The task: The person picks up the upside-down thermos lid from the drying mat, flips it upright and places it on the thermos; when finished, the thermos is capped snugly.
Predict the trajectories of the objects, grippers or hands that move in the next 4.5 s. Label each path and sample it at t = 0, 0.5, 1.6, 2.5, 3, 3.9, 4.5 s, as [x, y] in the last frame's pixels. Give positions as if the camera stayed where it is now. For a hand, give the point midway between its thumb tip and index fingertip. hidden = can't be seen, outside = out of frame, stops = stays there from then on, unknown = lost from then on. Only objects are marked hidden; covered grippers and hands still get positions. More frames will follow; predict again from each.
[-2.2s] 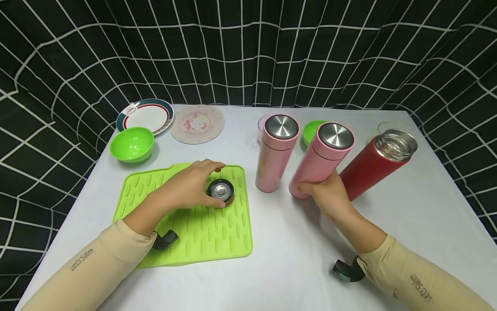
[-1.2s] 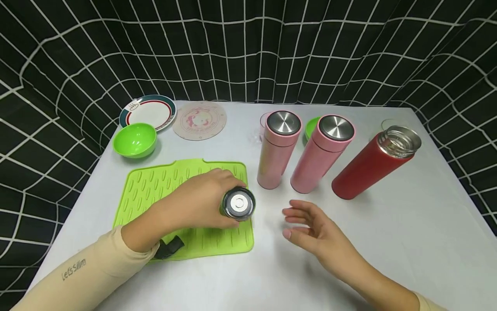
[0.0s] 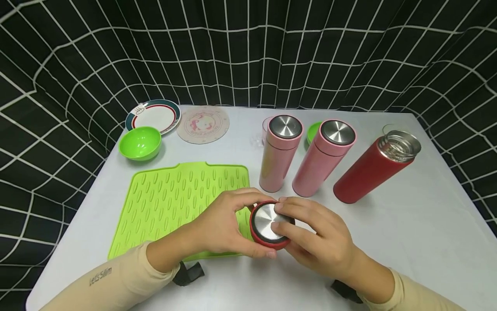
red thermos lid with steel top: [271, 225] [268, 215] [260, 196] [309, 196] stops
red thermos body: [374, 168] [374, 168] [347, 206] [288, 226] [288, 221] stops
left hand: [284, 231] [278, 219] [273, 202] [320, 201] [317, 199] stops
right hand: [283, 229] [353, 199] [332, 215] [283, 228] stops

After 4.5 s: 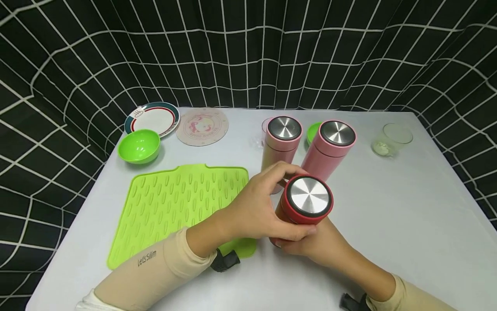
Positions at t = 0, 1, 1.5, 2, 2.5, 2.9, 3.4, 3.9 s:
red thermos body: [286, 221] [286, 221] [286, 221] [288, 221] [287, 223] [287, 227] [285, 233] [287, 224]

